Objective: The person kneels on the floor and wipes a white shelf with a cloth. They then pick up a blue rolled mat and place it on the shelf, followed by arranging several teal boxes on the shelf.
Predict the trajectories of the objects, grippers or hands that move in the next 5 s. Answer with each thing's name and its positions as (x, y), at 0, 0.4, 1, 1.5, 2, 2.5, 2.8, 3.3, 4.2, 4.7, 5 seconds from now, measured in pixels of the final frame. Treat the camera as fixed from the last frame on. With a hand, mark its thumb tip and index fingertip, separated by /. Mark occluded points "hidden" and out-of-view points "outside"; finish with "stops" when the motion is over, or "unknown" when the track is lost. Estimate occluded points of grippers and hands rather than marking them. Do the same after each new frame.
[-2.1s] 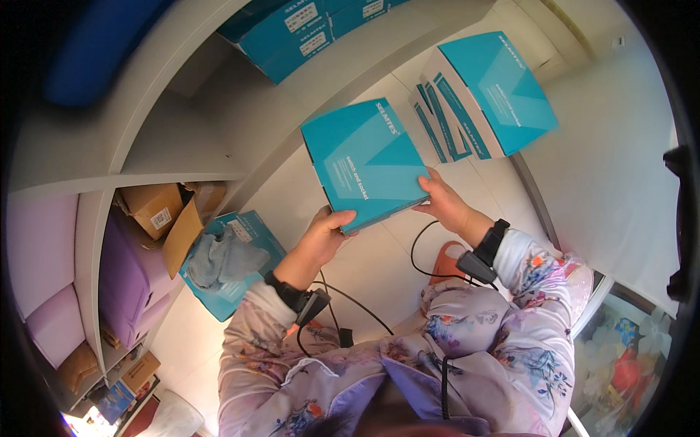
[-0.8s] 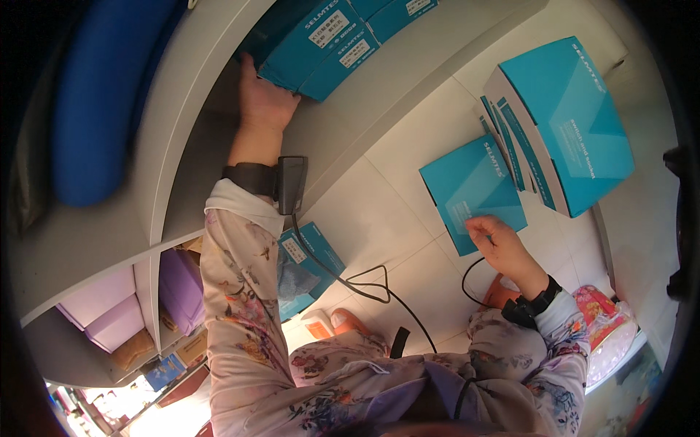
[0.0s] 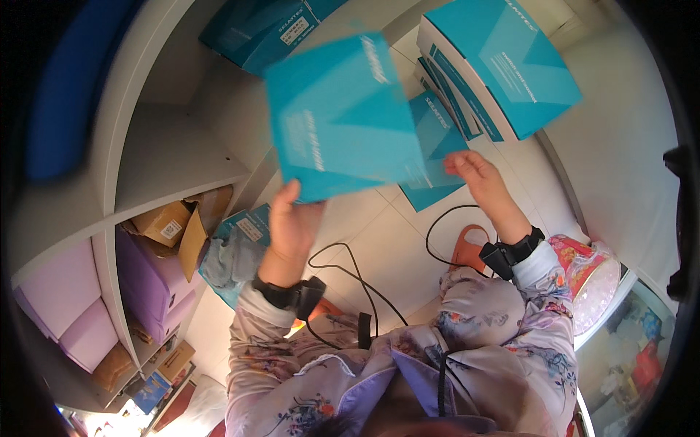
teal Selmtes box: (341, 118) (428, 158) (435, 160) (435, 160) (435, 160) (435, 160) (445, 161) (439, 157) (392, 157) (402, 156) (401, 155)
teal Selmtes box: (260, 31) (260, 31) (260, 31) (259, 20) (272, 61) (289, 193) (332, 205) (347, 184) (323, 181) stops
left hand: (289, 178)/(303, 154) (421, 214)/(398, 190) (228, 66)/(246, 78) (218, 52)/(241, 58) (243, 95)/(258, 89) (269, 239)/(287, 217) (312, 244)/(326, 231) (346, 222)/(348, 211) outside/(261, 2) outside outside
right hand: (459, 159)/(450, 159) (497, 165)/(487, 163) (435, 193)/(446, 192) (431, 198)/(442, 193) (431, 189)/(442, 185) (454, 179)/(457, 176) (496, 159)/(515, 147) (486, 163)/(497, 167) (414, 173)/(417, 169) (413, 182)/(416, 178) (411, 182)/(415, 180)

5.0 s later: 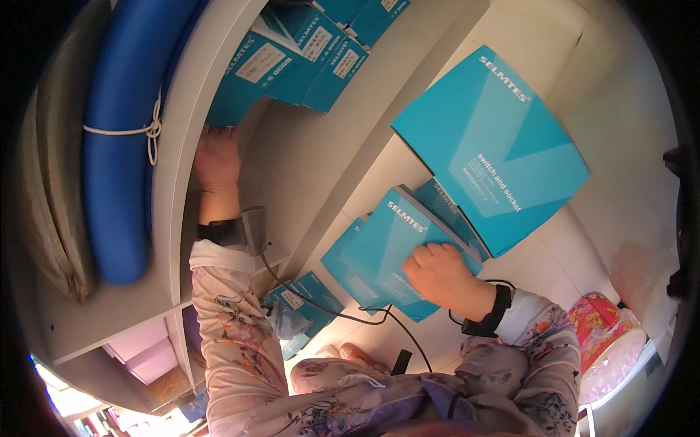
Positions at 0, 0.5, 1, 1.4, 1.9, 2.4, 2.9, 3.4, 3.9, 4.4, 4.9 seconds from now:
teal Selmtes box: (410, 246) (396, 253) (398, 257) (391, 263) (410, 258) (417, 246) stops
teal Selmtes box: (246, 74) (248, 94) (281, 254) (324, 284) (371, 272) (352, 283) stops
teal Selmtes box: (304, 55) (304, 55) (304, 55) (304, 55) (304, 55) (304, 55) (288, 51) (293, 71) (294, 184) (347, 340) (568, 286)
left hand: (195, 118)/(208, 103) (195, 124)/(220, 103) (248, 308)/(261, 277) (303, 327)/(321, 306) (372, 322)/(366, 294) (279, 134)/(302, 132) (255, 70)/(280, 64) (262, 94)/(272, 93) (256, 224)/(276, 198) (308, 378)/(292, 303) (464, 352)/(458, 267)
right hand: (418, 272)/(420, 272) (422, 266)/(425, 265) (421, 252)/(425, 254) (420, 255)/(425, 252) (409, 276)/(410, 273) (428, 250)/(428, 248) (421, 260)/(422, 255) (423, 255)/(424, 251) (421, 246)/(429, 244) (414, 322)/(400, 277) (605, 319)/(593, 283)

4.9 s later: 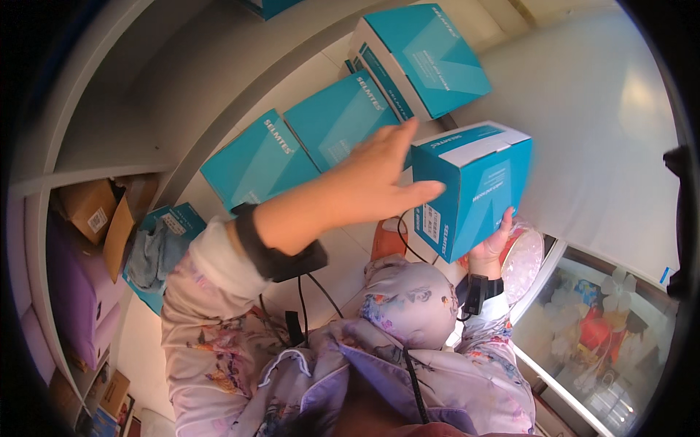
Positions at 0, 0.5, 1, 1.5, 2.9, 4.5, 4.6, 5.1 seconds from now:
teal Selmtes box: (470, 188) (438, 195) (447, 171) stops
teal Selmtes box: outside outside outside outside outside (142, 390) (146, 391) (172, 350)
left hand: (433, 193)/(407, 121) (313, 135)/(311, 111) (281, 40)/(270, 43) outside/(247, 3) outside outside/(157, 421) outside/(163, 420) (181, 369)/(186, 358)
right hand: (513, 207)/(491, 187) (470, 211)/(448, 206) (431, 193)/(417, 201) (443, 179)/(437, 193) (434, 182)/(429, 193) (228, 191)/(235, 193) (229, 192)/(236, 194) (235, 204)/(241, 203)

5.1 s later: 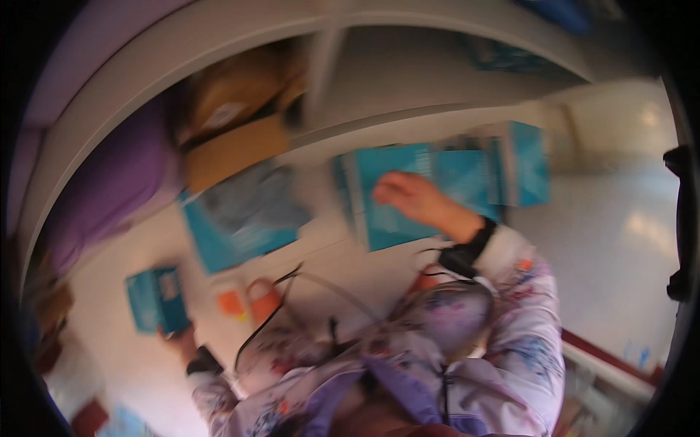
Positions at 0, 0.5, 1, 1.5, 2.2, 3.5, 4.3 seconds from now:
teal Selmtes box: (156, 300) (177, 266) stops
teal Selmtes box: hidden hidden (511, 46) (510, 36) (502, 31) (499, 57) (394, 214)
left hand: (158, 325)/(167, 316) (159, 279)/(156, 279) (470, 119)/(457, 106) (500, 51)/(480, 14) (482, 16)/(468, 3) (473, 27)/(462, 32) (303, 277)/(286, 207)
right hand: (383, 192)/(381, 194) (455, 140)/(447, 143) (505, 106)/(501, 108) (485, 105)/(485, 101) (488, 105)/(487, 101) (492, 98)/(491, 97) (492, 96)/(492, 90)

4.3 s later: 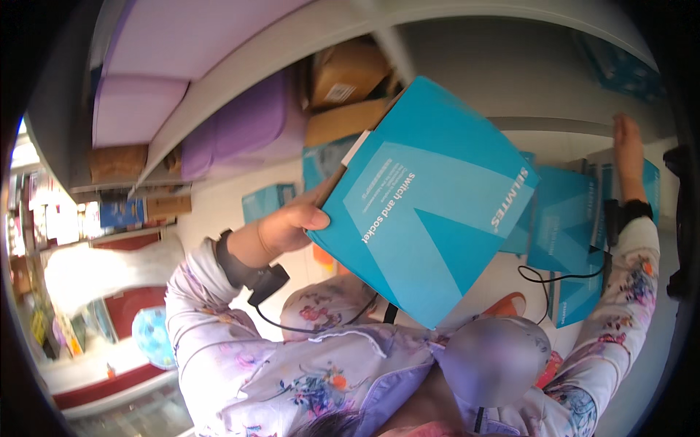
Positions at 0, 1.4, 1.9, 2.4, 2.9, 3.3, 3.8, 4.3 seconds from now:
teal Selmtes box: (424, 199) (246, 206) hidden hidden hidden hidden hidden (244, 204)
teal Selmtes box: (604, 53) (604, 53) (604, 53) (605, 50) (600, 57) (591, 60) (518, 99) (368, 220)
left hand: (324, 220)/(363, 176) (249, 218)/(248, 214) (578, 94)/(569, 94) (609, 34)/(587, 41) (599, 39)/(588, 44) (585, 43)/(574, 47) (466, 89)/(488, 108) (280, 260)/(321, 205)
right hand: (618, 120)/(619, 114) (577, 138)/(577, 136) (616, 108)/(613, 109) (619, 112)/(616, 115) (619, 113)/(616, 114) (631, 115)/(627, 115) (636, 115)/(634, 113) (577, 113)/(577, 110)

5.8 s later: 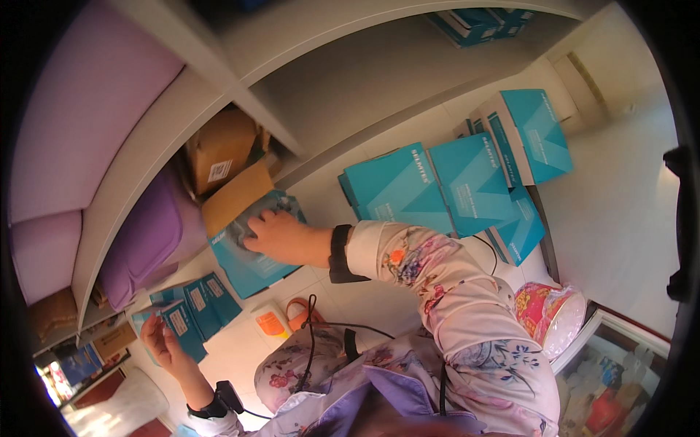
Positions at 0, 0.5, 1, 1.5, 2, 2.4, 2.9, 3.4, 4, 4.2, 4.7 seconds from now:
teal Selmtes box: (465, 26) (465, 26) (465, 26) (472, 22) (481, 29) (471, 33) (462, 38) (495, 51) (546, 81) (538, 93) (550, 80)
gray-blue cloth: (266, 216) (382, 136) (416, 56) (454, 55) (454, 55) (454, 55) (454, 55) (454, 55) (454, 55) (454, 55) hidden
left hand: (165, 331)/(155, 319) (384, 170)/(366, 134) (407, 46)/(384, 36) (448, 28)/(442, 34) (447, 31)/(445, 37) (429, 35)/(423, 42) (413, 50)/(408, 55) (435, 54)/(437, 60) (505, 78)/(504, 83) (506, 89)/(503, 95) (495, 2)/(481, 9)
right hand: (268, 246)/(254, 239) (401, 153)/(398, 132) (472, 55)/(468, 54) (477, 61)/(479, 55) (479, 61)/(480, 52) (485, 60)/(487, 51) (484, 60)/(486, 52) (482, 67)/(483, 55) (482, 69)/(484, 56) (487, 67)/(490, 53) (486, 61)/(490, 42)

